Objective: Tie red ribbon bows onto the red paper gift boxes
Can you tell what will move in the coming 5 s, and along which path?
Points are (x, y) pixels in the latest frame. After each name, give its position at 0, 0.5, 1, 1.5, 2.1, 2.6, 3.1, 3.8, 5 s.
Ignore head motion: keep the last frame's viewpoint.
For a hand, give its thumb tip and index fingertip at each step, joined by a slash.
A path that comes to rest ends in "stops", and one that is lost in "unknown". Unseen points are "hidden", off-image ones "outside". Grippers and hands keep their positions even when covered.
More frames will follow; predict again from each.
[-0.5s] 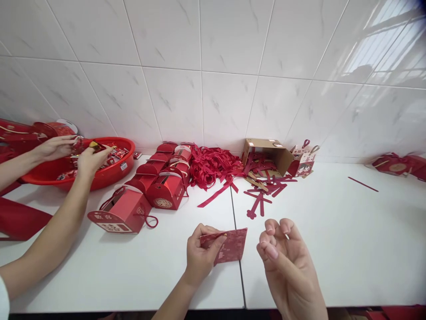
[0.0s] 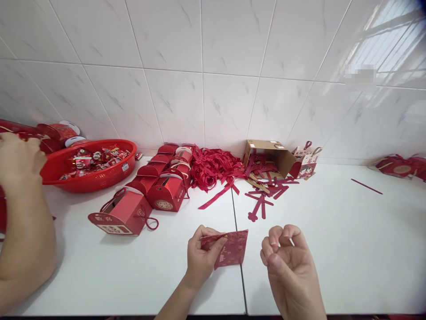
red floral-patterned triangular gift box: (228, 248) (228, 247) (228, 248) (228, 248) (227, 255) (228, 257) (227, 251) (224, 263) (230, 260)
dark red handle strap: hidden hidden hidden hidden hidden hidden hidden (204, 242) (211, 266)
left hand: (223, 237)/(215, 242) (223, 235)/(215, 242) (223, 236)/(215, 241) (223, 235)/(215, 242) (225, 246)/(215, 254) (222, 250)/(219, 250) (213, 253)/(210, 255) (202, 231)/(192, 215) (220, 257)/(232, 261)
right hand: (270, 250)/(284, 242) (256, 240)/(271, 239) (249, 248)/(262, 241) (261, 223)/(270, 211) (228, 249)/(232, 248) (230, 247)/(234, 247) (232, 239)/(241, 240) (231, 270)/(241, 265) (232, 270)/(241, 268)

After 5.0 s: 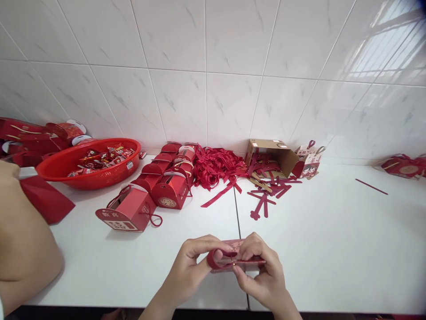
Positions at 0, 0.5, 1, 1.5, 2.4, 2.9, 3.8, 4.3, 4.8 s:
red floral-patterned triangular gift box: (233, 255) (226, 243) (219, 243) (211, 244) (216, 238) (217, 254) (220, 258) (244, 266) (355, 193)
dark red handle strap: (214, 260) (210, 260) (212, 255) (208, 263) (220, 268) (219, 263) (218, 273) (235, 247) (384, 181)
left hand: (224, 252)/(235, 256) (223, 260)/(226, 257) (223, 251)/(224, 258) (219, 271)/(225, 264) (231, 262)/(235, 262) unknown
right hand: (235, 265)/(244, 263) (233, 264)/(242, 263) (230, 266)/(237, 266) (233, 268)/(237, 267) (237, 261)/(225, 250) (237, 260)/(226, 254) (238, 262)/(225, 264) (253, 283)/(250, 254) (314, 245)/(336, 242)

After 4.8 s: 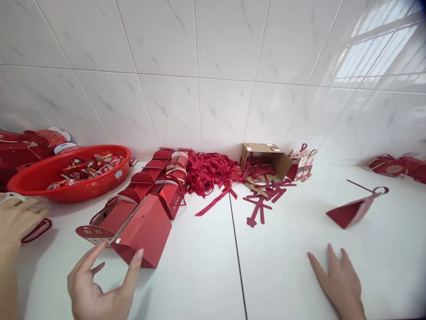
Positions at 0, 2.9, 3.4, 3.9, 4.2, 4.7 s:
plain red triangular gift box: (144, 233) hidden (231, 239) (228, 215) (223, 214) (231, 232)
dark red handle strap: hidden hidden (264, 190) (255, 200) (247, 192) (253, 197)
right hand: (313, 252)/(333, 247) (253, 161)/(253, 160) (262, 176)/(262, 179) (248, 191)/(246, 187) (247, 189)/(239, 181) (243, 197)/(239, 184)

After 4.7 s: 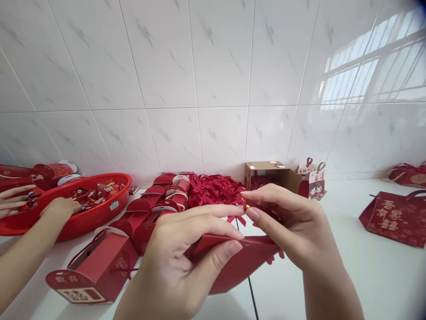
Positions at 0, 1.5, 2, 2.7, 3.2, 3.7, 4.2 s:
plain red triangular gift box: (236, 261) (253, 295) (262, 303) (270, 301) (220, 233) (231, 238) (239, 237)
dark red handle strap: (263, 212) (256, 246) (258, 242) (275, 236) (296, 230) (234, 237) (244, 237)
left hand: (230, 241)/(244, 242) (253, 274)/(264, 281) (253, 281)/(264, 290) (260, 277)/(273, 282) (213, 192)/(213, 193) (224, 199)/(230, 197) (233, 208)/(243, 203)
right hand: (250, 213)/(243, 196) (255, 244)/(251, 249) (262, 238)/(258, 255) (272, 213)/(270, 226) (309, 217)/(319, 219) (245, 212)/(246, 216) (248, 205)/(270, 170)

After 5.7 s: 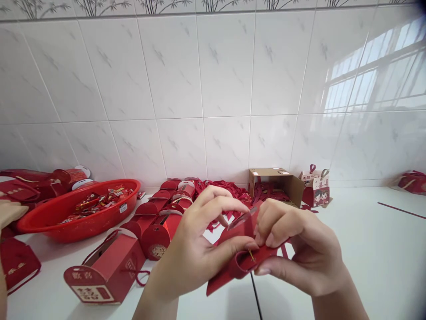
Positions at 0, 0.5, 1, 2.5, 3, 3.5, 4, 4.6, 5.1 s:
plain red triangular gift box: (243, 249) (248, 252) (248, 243) (247, 235) (259, 223) (247, 221) (254, 222) (259, 228) (254, 226)
dark red handle strap: (241, 258) (242, 259) (237, 234) (240, 265) (235, 249) (234, 245) (238, 244) (237, 252) (235, 253)
left hand: (253, 239)/(251, 214) (237, 265)/(263, 243) (239, 214)/(248, 207) (246, 252)/(252, 244) (241, 234)/(254, 242) (231, 236)/(253, 215) (234, 237)/(259, 234) (239, 239)/(251, 242) (236, 236)/(251, 238)
right hand: (257, 268)/(274, 259) (266, 264)/(282, 248) (259, 253)/(276, 244) (261, 248)/(281, 242) (254, 234)/(267, 221) (256, 240)/(257, 239) (260, 240)/(262, 240) (252, 244)/(248, 221) (253, 236)/(256, 235)

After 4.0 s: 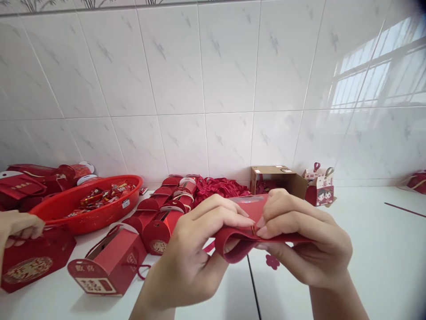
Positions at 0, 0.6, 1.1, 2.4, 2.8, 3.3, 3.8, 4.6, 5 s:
plain red triangular gift box: (253, 222) (257, 229) (252, 227) (225, 253) (226, 277) (220, 264) (213, 270) (327, 204) (337, 211)
dark red handle strap: (233, 247) (232, 257) hidden (231, 211) (231, 215) hidden (214, 208) (330, 173) (342, 185)
red gift box with gold emblem and cord handles: (37, 258) (37, 258) (37, 258) (37, 258) (37, 258) (37, 258) (37, 258) (37, 258) (154, 257)
left hand: (232, 236)/(258, 235) (237, 239)/(249, 243) (234, 236)/(249, 238) (239, 207)/(240, 202) (238, 207)/(240, 204) (237, 204)/(241, 205) (232, 203)/(232, 198) (163, 193)/(163, 183) (153, 227)/(164, 216)
right hand: (259, 240)/(261, 241) (250, 244)/(247, 221) (251, 236)/(255, 236) (230, 218)/(229, 220) (231, 223)/(230, 222) (234, 216)/(233, 217) (228, 216)/(230, 219) (325, 195)/(331, 193) (303, 184)/(308, 181)

